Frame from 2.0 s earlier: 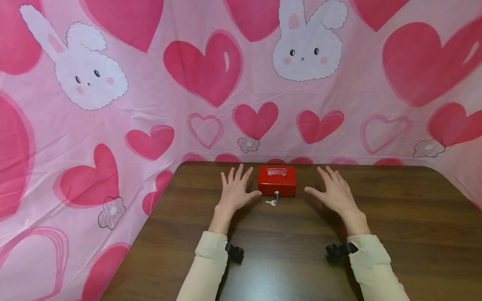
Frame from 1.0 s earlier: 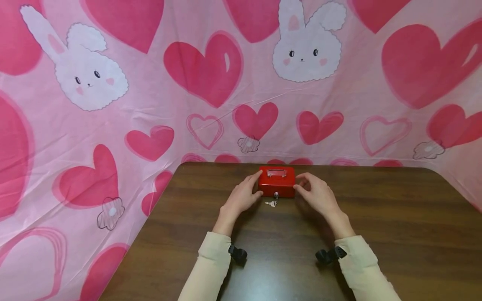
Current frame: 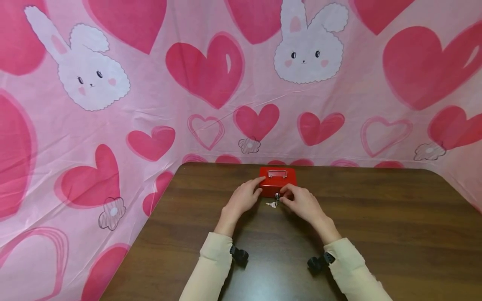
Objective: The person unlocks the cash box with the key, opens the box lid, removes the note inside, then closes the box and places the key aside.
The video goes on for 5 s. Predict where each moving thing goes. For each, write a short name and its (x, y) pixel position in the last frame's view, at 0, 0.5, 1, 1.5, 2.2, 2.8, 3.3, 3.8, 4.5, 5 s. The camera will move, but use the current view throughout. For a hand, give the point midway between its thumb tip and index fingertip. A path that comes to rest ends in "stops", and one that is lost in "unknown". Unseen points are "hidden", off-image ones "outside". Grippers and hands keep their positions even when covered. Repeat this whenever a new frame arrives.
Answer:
right hand: (281, 198) (278, 201) (277, 202) (279, 202) (280, 202) (288, 190) (294, 185) (297, 184) (295, 188) (296, 188)

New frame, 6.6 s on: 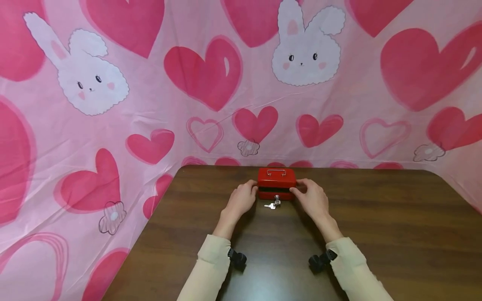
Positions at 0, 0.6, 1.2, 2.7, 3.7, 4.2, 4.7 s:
left hand: (258, 186) (259, 176) (262, 172) (258, 190) stops
right hand: (294, 186) (295, 168) (295, 161) (292, 190) stops

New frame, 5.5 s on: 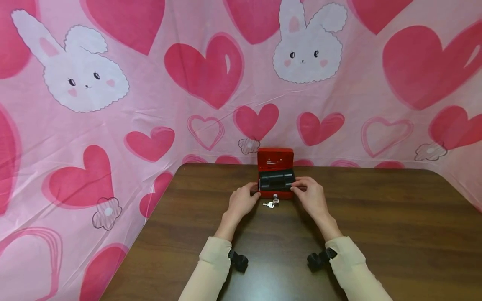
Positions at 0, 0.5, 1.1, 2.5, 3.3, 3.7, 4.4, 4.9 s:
black plastic coin tray: (276, 180) (283, 178) (293, 177) (311, 175) (314, 179) (313, 178) stops
right hand: (293, 187) (300, 185) (310, 183) (330, 182) stops

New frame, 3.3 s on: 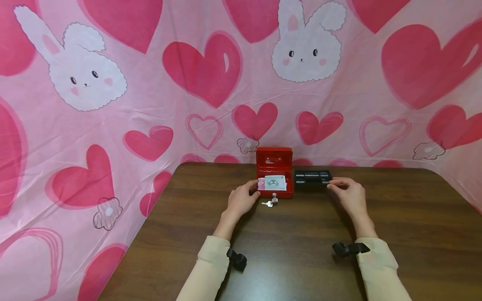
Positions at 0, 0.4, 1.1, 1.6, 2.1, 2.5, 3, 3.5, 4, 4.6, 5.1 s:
right hand: (331, 184) (330, 186) (329, 187) (329, 183) (324, 182) (320, 183) (316, 184) (312, 184) (308, 184) (302, 184) (295, 187)

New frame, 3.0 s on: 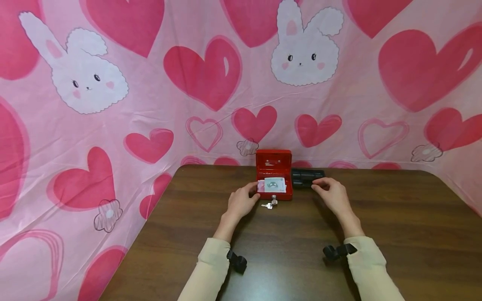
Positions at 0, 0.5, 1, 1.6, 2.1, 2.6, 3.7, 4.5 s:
right hand: (315, 185) (311, 186) (307, 185) (301, 186) (294, 189) (287, 189) (279, 184) (270, 184)

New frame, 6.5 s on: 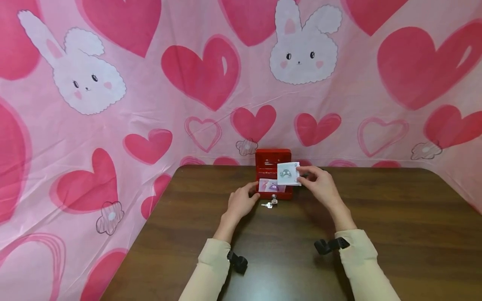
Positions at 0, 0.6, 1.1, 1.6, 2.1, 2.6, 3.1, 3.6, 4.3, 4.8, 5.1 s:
pale green banknote: (288, 173) (300, 176) (304, 183) (306, 189) (306, 194) (305, 196) stops
right hand: (299, 174) (310, 176) (314, 181) (315, 187) (314, 192) (314, 195) (312, 191) (305, 190) (294, 187) (283, 190) (280, 193)

